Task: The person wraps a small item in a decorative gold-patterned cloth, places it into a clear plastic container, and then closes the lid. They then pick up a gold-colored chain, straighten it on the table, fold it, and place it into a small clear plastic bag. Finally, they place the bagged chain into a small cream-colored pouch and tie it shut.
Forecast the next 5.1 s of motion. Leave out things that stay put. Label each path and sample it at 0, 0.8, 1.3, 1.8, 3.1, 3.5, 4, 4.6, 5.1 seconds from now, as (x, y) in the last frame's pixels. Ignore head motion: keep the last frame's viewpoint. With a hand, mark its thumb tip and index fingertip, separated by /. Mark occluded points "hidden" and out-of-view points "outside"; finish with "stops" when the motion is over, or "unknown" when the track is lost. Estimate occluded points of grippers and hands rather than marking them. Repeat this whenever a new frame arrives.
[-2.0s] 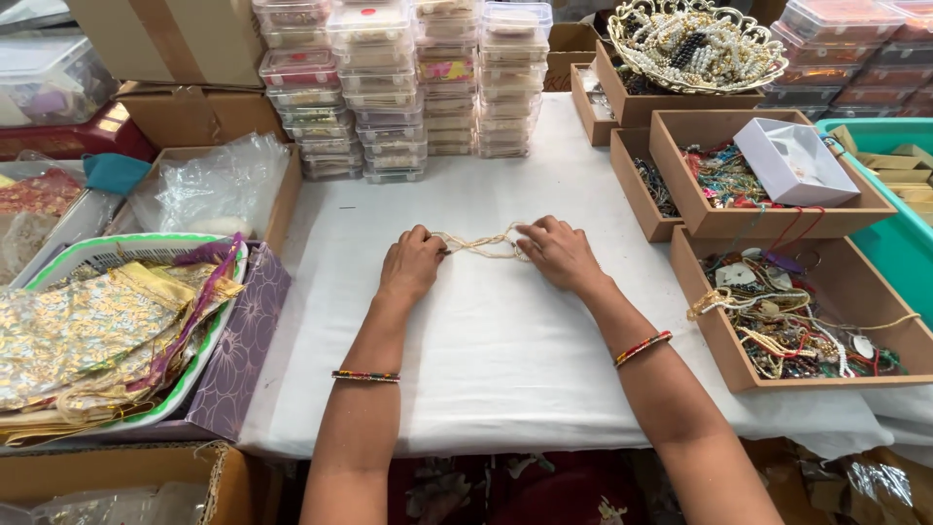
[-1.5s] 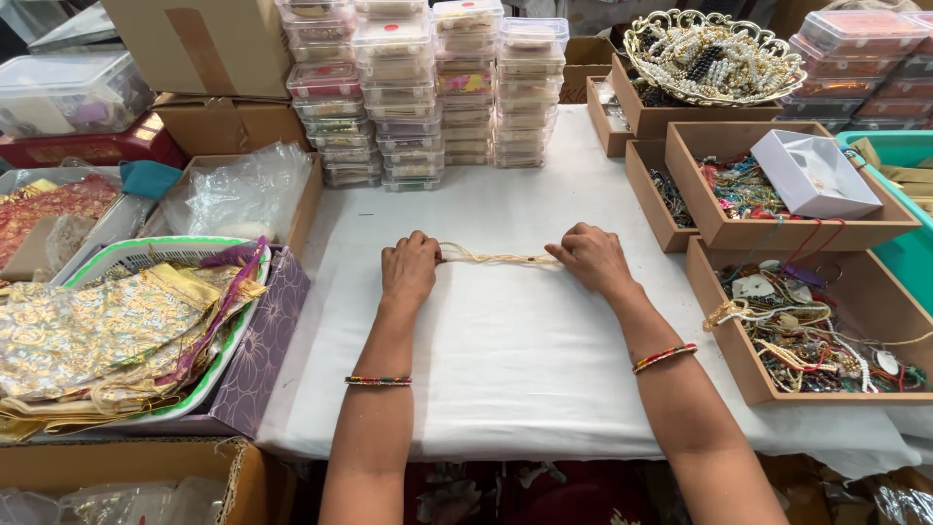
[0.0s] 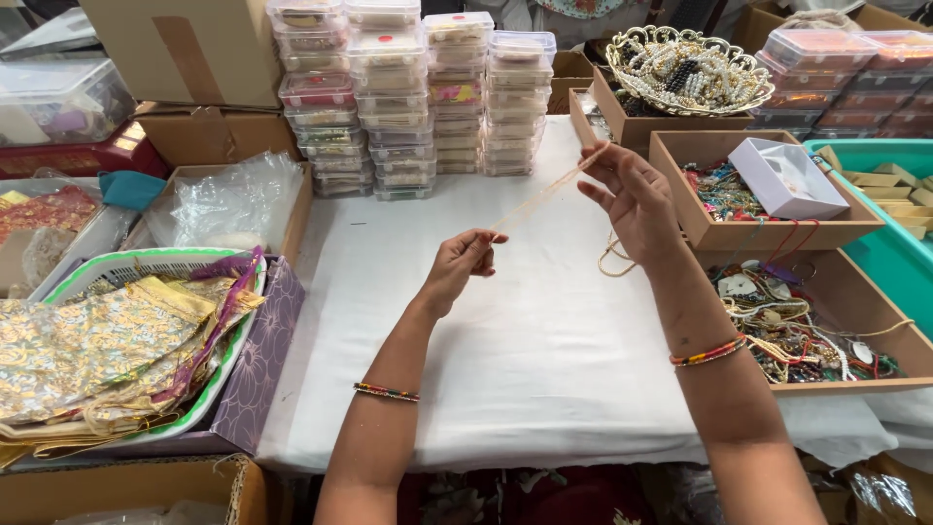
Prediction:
gold cord with dark bead: (611, 258) (563, 255) (563, 255) (517, 288) (480, 255) (477, 256) (479, 248) stops
plain gold cord: (553, 190) (463, 254) hidden hidden (706, 213) stops
left hand: (490, 236)/(505, 247) (429, 226)/(439, 227) (481, 248)/(475, 230) (486, 293)/(477, 283) (356, 258)/(363, 257) (455, 270)/(425, 225) (444, 266)/(415, 237) (412, 251)/(360, 222) (455, 270)/(436, 240)
right hand: (633, 160)/(603, 150) (507, 280)/(493, 262) (621, 170)/(618, 163) (701, 183)/(720, 147) (570, 249)/(559, 250) (497, 271)/(501, 230) (506, 273)/(521, 235) (535, 247)/(573, 222) (507, 268)/(514, 235)

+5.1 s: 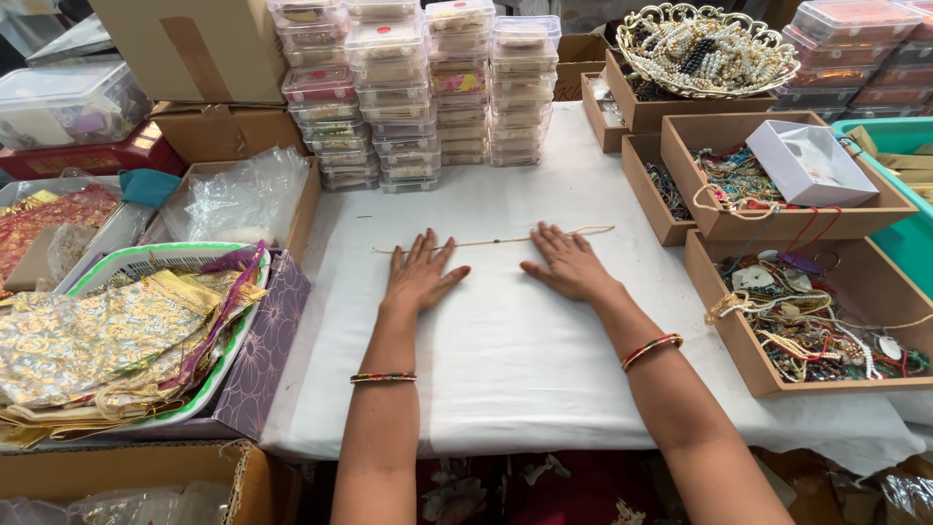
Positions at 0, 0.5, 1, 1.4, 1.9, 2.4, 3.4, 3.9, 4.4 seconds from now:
gold cord with dark bead: (496, 241) (476, 246) (504, 243) (503, 244) (504, 243) (503, 240) (492, 241) (513, 249) (506, 251)
left hand: (471, 269)/(452, 238) (447, 248)/(419, 250) (466, 265)/(439, 235) (440, 255)/(397, 233) (471, 269)/(444, 236) (434, 255)/(389, 227) (457, 259)/(419, 225) (446, 262)/(433, 267) (414, 260)/(431, 252)
right hand: (523, 266)/(531, 232) (560, 245)/(608, 221) (530, 261)/(541, 230) (560, 238)/(597, 220) (514, 270)/(526, 233) (560, 232)/(609, 216) (545, 239)/(578, 206) (546, 252)/(552, 247) (508, 278)/(513, 238)

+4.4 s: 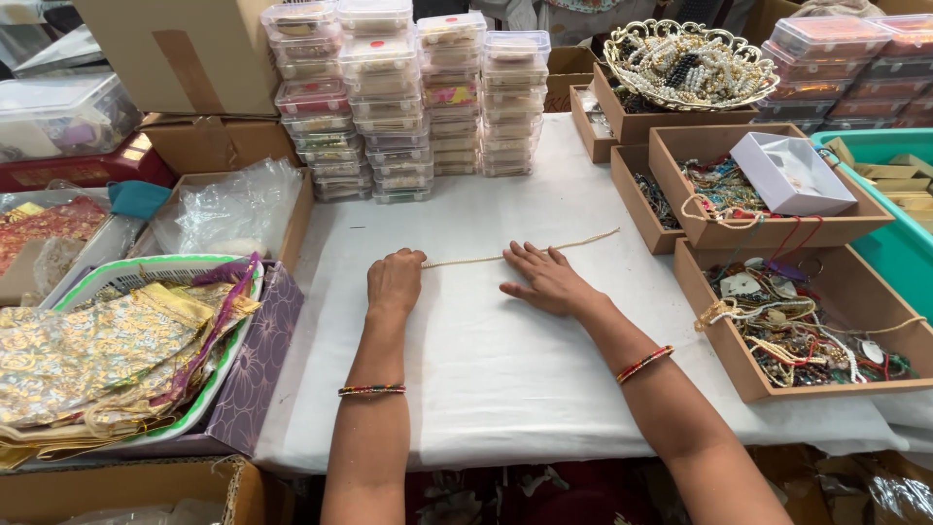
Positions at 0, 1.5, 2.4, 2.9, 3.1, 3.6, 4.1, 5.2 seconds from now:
gold cord with dark bead: (500, 258) (511, 259) (538, 272) (517, 269) (524, 265) (515, 270) (531, 266) (486, 264)
left hand: (408, 268)/(424, 259) (399, 280)/(408, 275) (420, 287)/(423, 284) (484, 308)/(463, 261) (481, 300)/(450, 259) (481, 301)/(443, 260) (484, 235)/(424, 156) (491, 192)/(468, 121)
right hand: (502, 284)/(507, 245) (509, 275)/(519, 243) (534, 277)/(551, 245) (510, 299)/(521, 257) (549, 271)/(572, 241) (511, 298)/(521, 257) (521, 282)/(531, 246) (453, 304)/(465, 262)

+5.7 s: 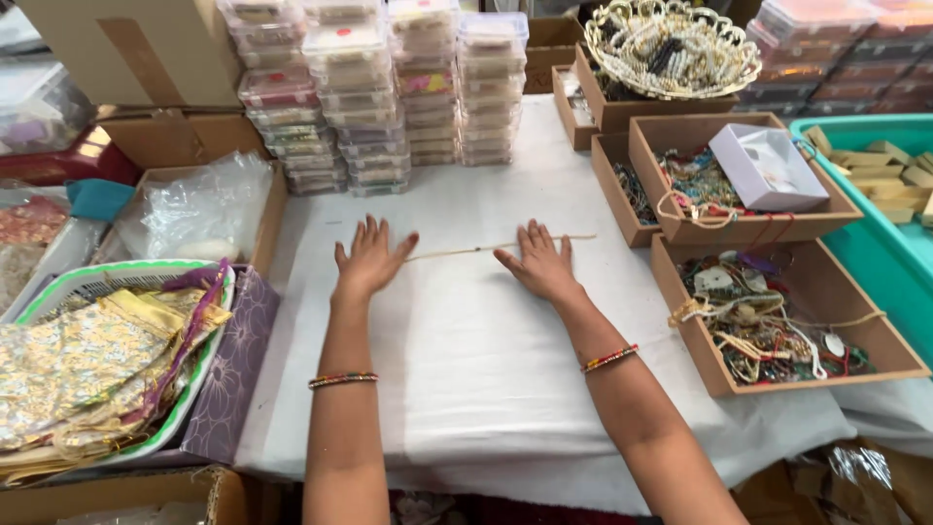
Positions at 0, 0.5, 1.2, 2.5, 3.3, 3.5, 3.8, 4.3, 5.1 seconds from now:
gold cord with dark bead: (478, 249) (497, 239) (500, 242) (493, 238) (476, 229) (465, 246) (471, 242) (449, 222) (498, 237)
left hand: (417, 238)/(380, 219) (406, 257)/(416, 255) (406, 254)/(416, 254) (397, 227)/(398, 228) (375, 226)/(368, 238) (390, 235)/(379, 217) (471, 251)/(474, 261) (406, 234)/(406, 250) (457, 242)/(450, 245)
right hand: (495, 252)/(518, 221) (458, 278)/(463, 236) (535, 231)/(555, 224) (495, 252)/(494, 251) (511, 237)/(518, 239) (508, 236)/(516, 237) (486, 237)/(498, 237) (555, 204)/(560, 220) (460, 273)/(455, 241)

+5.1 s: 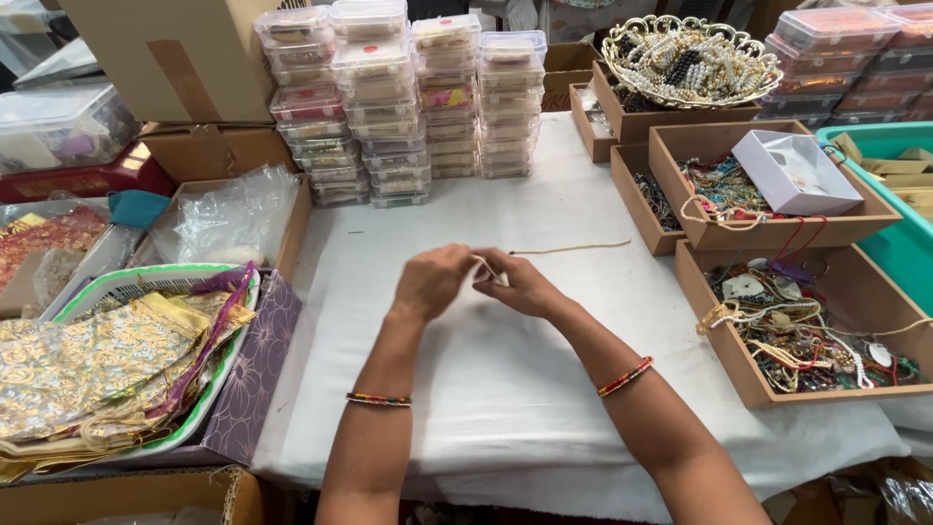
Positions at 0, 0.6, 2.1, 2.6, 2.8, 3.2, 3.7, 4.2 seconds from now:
gold cord with dark bead: (512, 252) (491, 241) (522, 254) (486, 259) (486, 248) (528, 278) (495, 247) (494, 276)
left hand: (472, 256)/(466, 259) (373, 248)/(371, 263) (454, 261)/(442, 261) (434, 252)/(423, 255) (401, 250)/(396, 254) (462, 257)/(459, 269) (460, 238)/(466, 264) (467, 251)/(479, 268)
right hand: (475, 287)/(471, 257) (563, 231)/(566, 232) (488, 285)/(480, 252) (491, 268)/(485, 258) (535, 240)/(531, 235) (527, 246)/(534, 221) (501, 249)/(507, 249) (470, 272)/(473, 265)

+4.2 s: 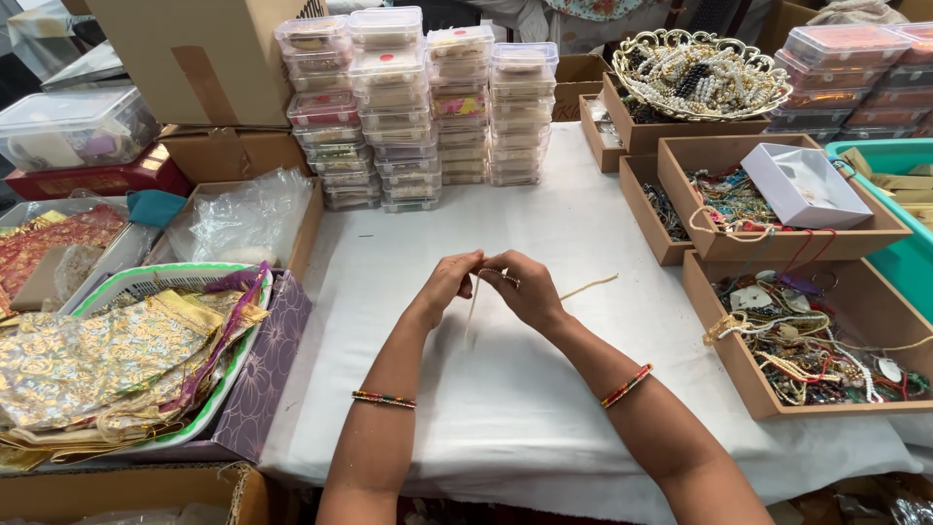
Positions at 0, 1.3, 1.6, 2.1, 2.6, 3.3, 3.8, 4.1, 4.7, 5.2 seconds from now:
gold cord with dark bead: (506, 279) (497, 263) (491, 255) (492, 250) (503, 266) (510, 256) (500, 254) (494, 251) stops
plain gold cord: (730, 227) (730, 227) (730, 227) (730, 227) (730, 227) (730, 227) (730, 227) (730, 227) (502, 271) (498, 289)
left hand: (479, 253)/(490, 270) (492, 257)/(505, 265) (492, 252)/(496, 251) (485, 250)/(499, 247) (496, 259)/(510, 272) (502, 269)/(508, 257) (497, 263)/(496, 257) (495, 262)/(492, 252) (510, 276)/(498, 245) (488, 248)/(499, 255)
right hand: (483, 274)/(486, 267) (510, 252)/(518, 254) (495, 282)/(497, 276) (504, 273)/(504, 271) (517, 262)/(514, 262) (516, 264)/(515, 267) (623, 222)/(682, 187) (619, 231)/(682, 185) (512, 262)/(507, 250) (501, 265)/(500, 265)

